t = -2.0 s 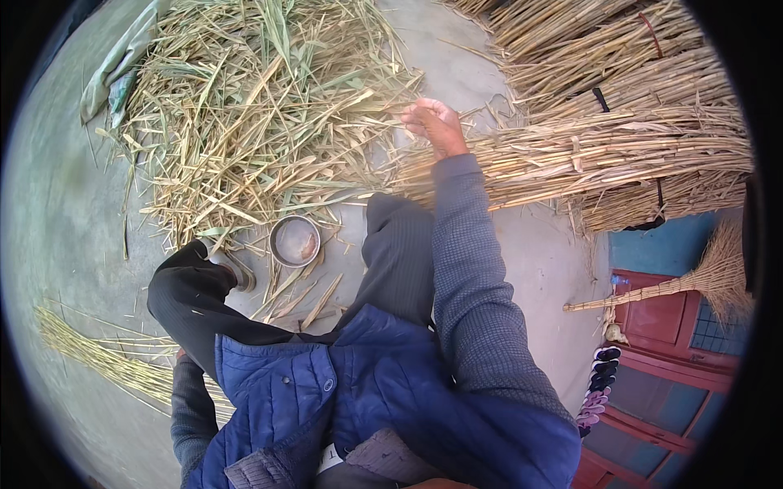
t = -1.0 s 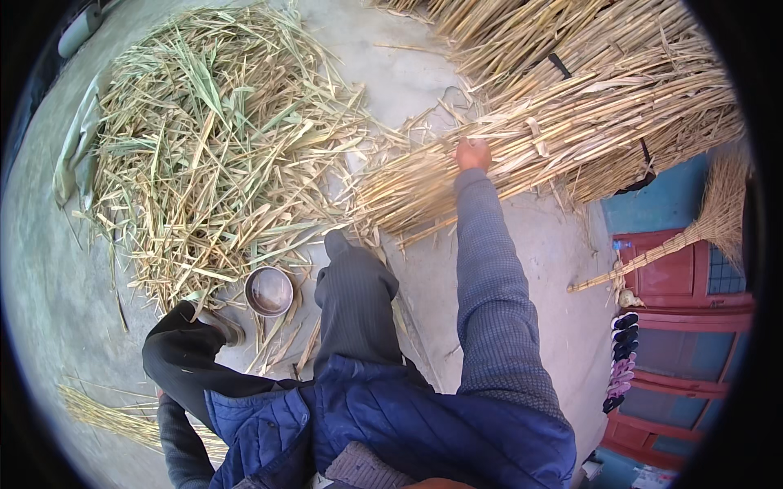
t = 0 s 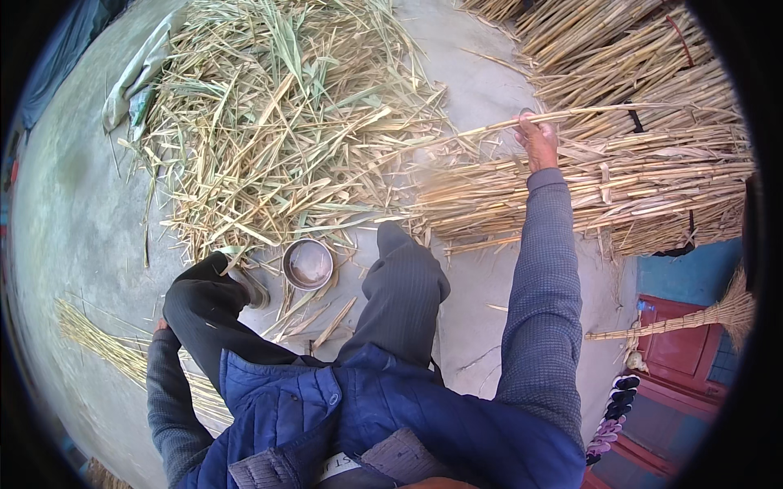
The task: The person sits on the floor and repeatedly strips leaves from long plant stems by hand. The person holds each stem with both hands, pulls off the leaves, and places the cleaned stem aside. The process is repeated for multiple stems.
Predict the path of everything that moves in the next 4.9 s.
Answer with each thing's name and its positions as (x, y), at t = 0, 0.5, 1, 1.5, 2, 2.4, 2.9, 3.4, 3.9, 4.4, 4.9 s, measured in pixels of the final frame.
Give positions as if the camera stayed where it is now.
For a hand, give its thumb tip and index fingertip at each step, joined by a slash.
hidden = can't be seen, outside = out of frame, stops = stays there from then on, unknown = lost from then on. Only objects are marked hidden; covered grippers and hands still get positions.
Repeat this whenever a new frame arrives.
long dry reed stem: (557, 114) (401, 74) (332, 101) (313, 111) (309, 107) (286, 111) (288, 113) (290, 119) (289, 126) (305, 117) (276, 127)
left hand: (180, 320)/(179, 318) (240, 165)/(225, 140) (214, 161)/(214, 159) (223, 153)/(219, 143) (226, 175)/(221, 163) (228, 165)/(223, 155) (222, 172)/(217, 162) (174, 150)/(173, 153) (233, 162)/(230, 151) (215, 185)/(208, 177) (236, 156)/(237, 152)
right hand: (523, 118)/(524, 116) (368, 77)/(373, 76) (312, 96)/(321, 97) (280, 121)/(287, 120) (282, 106)/(291, 106) (263, 107)/(275, 118) (275, 96)/(287, 115) (289, 97)/(301, 114) (262, 128)/(272, 136) (299, 111)/(306, 114) (278, 119)/(285, 117)

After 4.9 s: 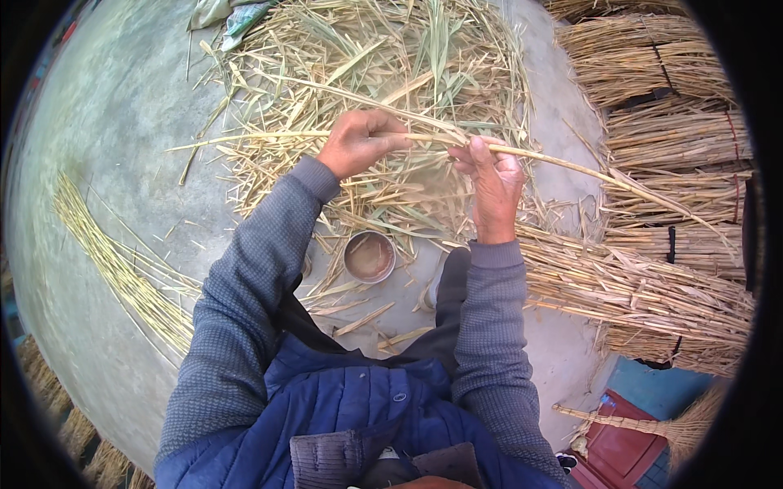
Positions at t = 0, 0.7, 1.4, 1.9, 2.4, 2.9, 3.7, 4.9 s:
long dry reed stem: (465, 142) (466, 144) (469, 148) (462, 141) (456, 143) (451, 140) (449, 150) (444, 143)
left hand: (407, 142)/(401, 135) (371, 143)/(369, 138) (392, 137)/(384, 129) (357, 160)/(349, 146) (395, 146)/(392, 147) (364, 116)/(350, 113) (346, 97)/(343, 98) (419, 157)/(419, 132)
right hand: (479, 140)/(475, 137) (495, 141)/(488, 141) (474, 142)/(470, 142) (503, 138)/(496, 142) (483, 143)/(481, 136) (495, 141)/(490, 139) (522, 152)/(518, 145) (461, 141)/(461, 137)

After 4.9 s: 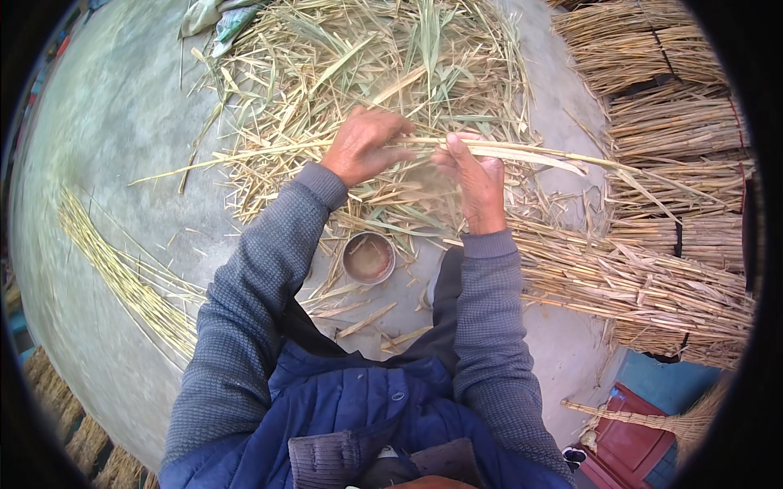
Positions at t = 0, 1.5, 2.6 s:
long dry reed stem: (434, 142) (432, 132) (376, 138)
left hand: (408, 157)/(408, 131) (377, 137)/(370, 137) (395, 155)/(382, 141)
right hand: (451, 139)/(453, 134) (483, 126)/(476, 132) (470, 133)/(460, 131)

